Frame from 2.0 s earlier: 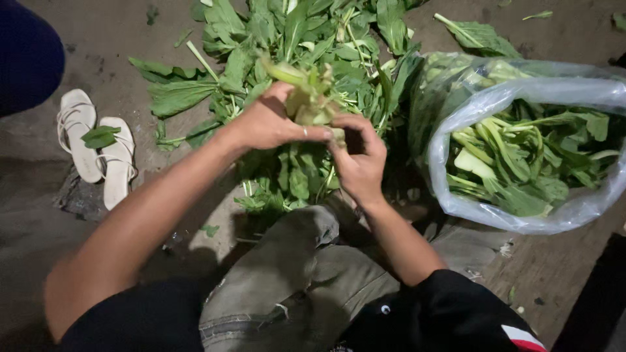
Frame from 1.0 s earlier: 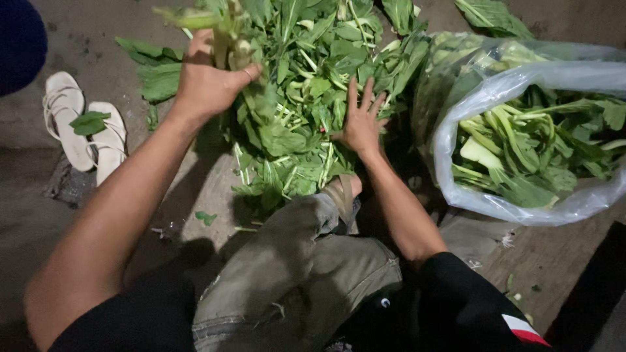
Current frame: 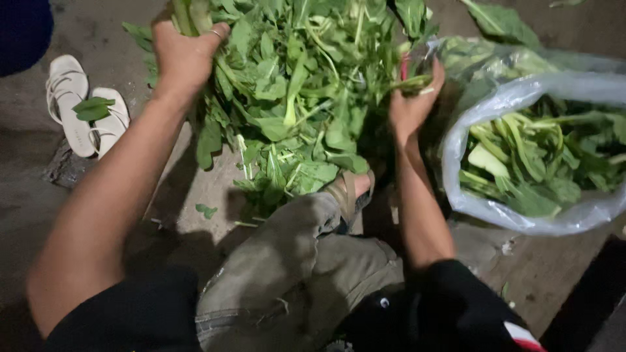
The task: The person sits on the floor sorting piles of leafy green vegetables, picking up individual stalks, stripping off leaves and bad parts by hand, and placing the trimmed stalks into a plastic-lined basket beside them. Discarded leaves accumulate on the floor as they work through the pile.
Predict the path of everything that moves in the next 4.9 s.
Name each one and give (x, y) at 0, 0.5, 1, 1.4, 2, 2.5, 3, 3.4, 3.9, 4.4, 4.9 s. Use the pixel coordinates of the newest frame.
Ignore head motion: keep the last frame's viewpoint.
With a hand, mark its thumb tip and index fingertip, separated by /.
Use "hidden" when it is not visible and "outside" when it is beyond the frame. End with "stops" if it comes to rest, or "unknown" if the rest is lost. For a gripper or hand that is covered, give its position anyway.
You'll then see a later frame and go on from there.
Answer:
clear plastic bag of greens: (533, 139) (533, 139) (533, 139) (533, 139) (533, 139) (533, 139) (533, 139) (533, 139) (533, 139) (532, 150) (558, 145)
large bunch of leafy stalks: (210, 54) (217, 58) (239, 70) (306, 120) (301, 128) (310, 140) (341, 147) (406, 174) outside outside (572, 134)
left hand: (222, 26)/(205, 20) (231, 32)/(216, 25) (262, 63)/(245, 48) (327, 135)/(333, 81) (330, 127)/(334, 107) (331, 146)/(331, 121) (365, 150)/(369, 137) (430, 191)/(436, 162) (597, 183)/(600, 157) (521, 101)/(521, 58) (581, 57)/(580, 53)
right hand: (393, 78)/(424, 56) (310, 127)/(301, 109) (333, 127)/(330, 114) (344, 124)/(352, 114) (306, 165)/(334, 115) (298, 173)/(331, 113) (327, 184)/(347, 137) (376, 214)/(386, 166) (590, 266)/(575, 224) outside (579, 133)/(591, 101)

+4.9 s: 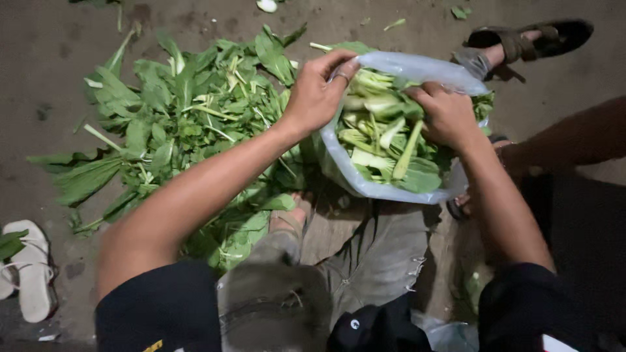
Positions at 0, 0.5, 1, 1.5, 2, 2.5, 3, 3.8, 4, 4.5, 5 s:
clear plastic bag of greens: (396, 129) (394, 136) (402, 138) (390, 129) (373, 127) (414, 55) (395, 70) (392, 96) stops
pile of loose green leaves: (191, 127) (191, 127) (191, 127) (191, 127) (191, 127) (191, 127) (191, 127) (191, 127) (191, 127) (204, 138) (224, 136)
left hand: (354, 67)/(357, 64) (346, 147)/(312, 106) (350, 180)/(350, 186) (324, 156)/(328, 156) (289, 131)/(299, 135) outside (345, 41)/(329, 19) (262, 196)/(260, 182) (243, 193)/(234, 184) (198, 147)/(154, 132) (297, 153)/(295, 137)
right hand: (416, 114)/(408, 89) (405, 121)/(414, 80) (460, 184)/(475, 166) (412, 178)/(429, 150) (443, 153)/(449, 145) (536, 22)/(529, 25) (467, 70)/(491, 46) (341, 176)/(354, 154) (274, 152)/(299, 121) (239, 161)/(252, 122) (318, 143)/(330, 139)

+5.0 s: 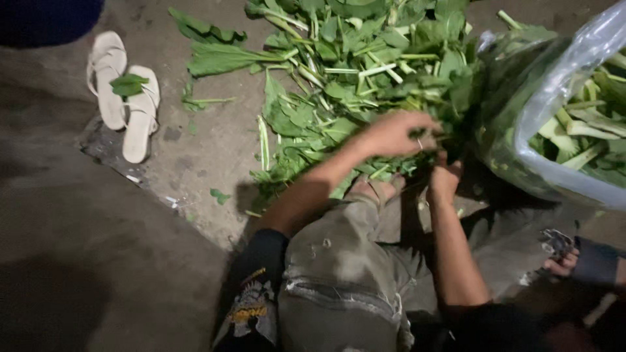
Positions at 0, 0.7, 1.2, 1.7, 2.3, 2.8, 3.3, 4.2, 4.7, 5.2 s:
small bunch of leafy stalks: hidden hidden hidden hidden hidden hidden (443, 161) (446, 186) (391, 188) (405, 168)
pile of loose green leaves: (352, 83) (348, 90) (345, 96) (365, 121) (372, 117) stops
left hand: (423, 140)/(430, 122) (222, 61)/(185, 54) (244, 61)/(238, 57) (323, 78)/(312, 60) (326, 115)/(313, 97) (394, 139)/(383, 134) (361, 104)/(351, 91) (385, 119)/(376, 104) (355, 146)/(384, 128) (368, 137)/(378, 130)

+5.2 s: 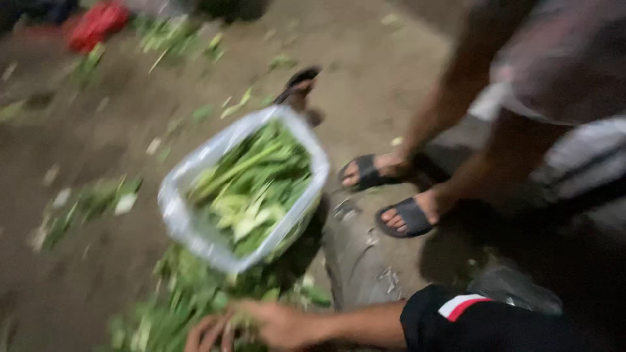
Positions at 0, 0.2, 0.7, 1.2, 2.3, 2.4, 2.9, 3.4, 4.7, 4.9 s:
small bunch of leafy stalks: (245, 323) (246, 335) (269, 308) (266, 299) (292, 282) (294, 275) (292, 273) (289, 270) (233, 280) (229, 281)
left hand: (225, 332)/(221, 319) (230, 341)/(228, 329) (189, 330)/(182, 319) outside/(190, 344) (241, 287)/(236, 270) (240, 296)/(231, 281) outside outside/(193, 347) outside outside
right hand: (250, 336)/(233, 326) (250, 333)/(236, 330) (254, 318)/(248, 314) (250, 308)/(244, 303) (283, 268)/(278, 265) (283, 268)/(276, 257) (277, 280)/(268, 258) (274, 281)/(262, 266) (242, 287)/(224, 258) (232, 286)/(222, 263)

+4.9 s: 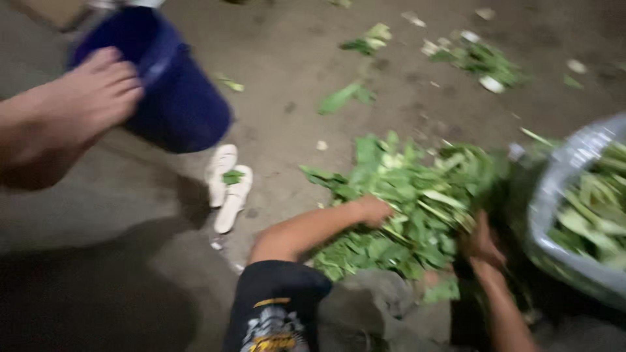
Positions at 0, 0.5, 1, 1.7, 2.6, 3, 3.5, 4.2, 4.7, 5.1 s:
small bunch of leafy stalks: (462, 220) (470, 210) (462, 227) (470, 244) (467, 243) (465, 244) (465, 248) (486, 254) (476, 247) (472, 229)
left hand: (383, 225)/(391, 220) (401, 194)/(404, 184) (363, 192)/(362, 182) (385, 191)/(373, 191) (324, 156)/(326, 149) (356, 200)/(374, 192) (339, 179)/(338, 174) (391, 207)/(387, 203) (365, 230)/(389, 224) (385, 162)/(378, 148)
right hand: (458, 225)/(477, 207) (455, 214)/(472, 198) (443, 235)/(474, 206) (463, 245)/(470, 232) (462, 246)/(469, 231) (460, 248)/(465, 231) (460, 254)/(464, 236) (466, 251)/(470, 236) (464, 248)/(483, 219) (456, 227)/(467, 210)

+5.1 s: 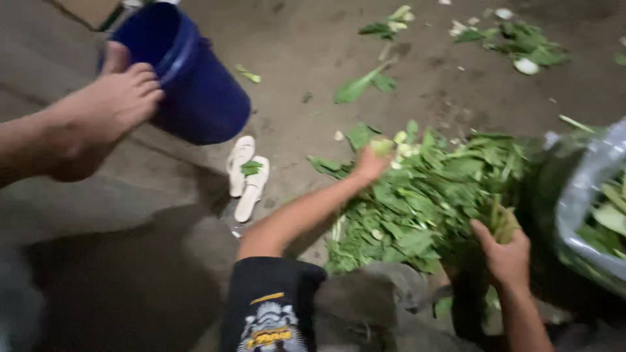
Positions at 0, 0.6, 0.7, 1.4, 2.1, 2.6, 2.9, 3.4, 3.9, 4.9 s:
clear plastic bag of greens: (587, 205) (587, 205) (587, 205) (587, 205) outside outside stops
small bunch of leafy stalks: (494, 223) (492, 202) (479, 224) outside outside outside outside stops
left hand: (402, 152)/(394, 137) (470, 189)/(484, 186) (443, 181)/(456, 190) (457, 206)/(451, 214) (588, 177)/(590, 159) (547, 178)/(551, 186) (462, 162)/(464, 174) (391, 205)/(403, 178) (401, 209)/(411, 184) (374, 182)/(369, 162)
right hand: (476, 221)/(489, 203) (481, 212)/(482, 204) (477, 231)/(478, 221) outside outside (605, 236)/outside (605, 257)/outside (413, 251)/(426, 217) (411, 248)/(432, 210) (506, 235)/(523, 217)

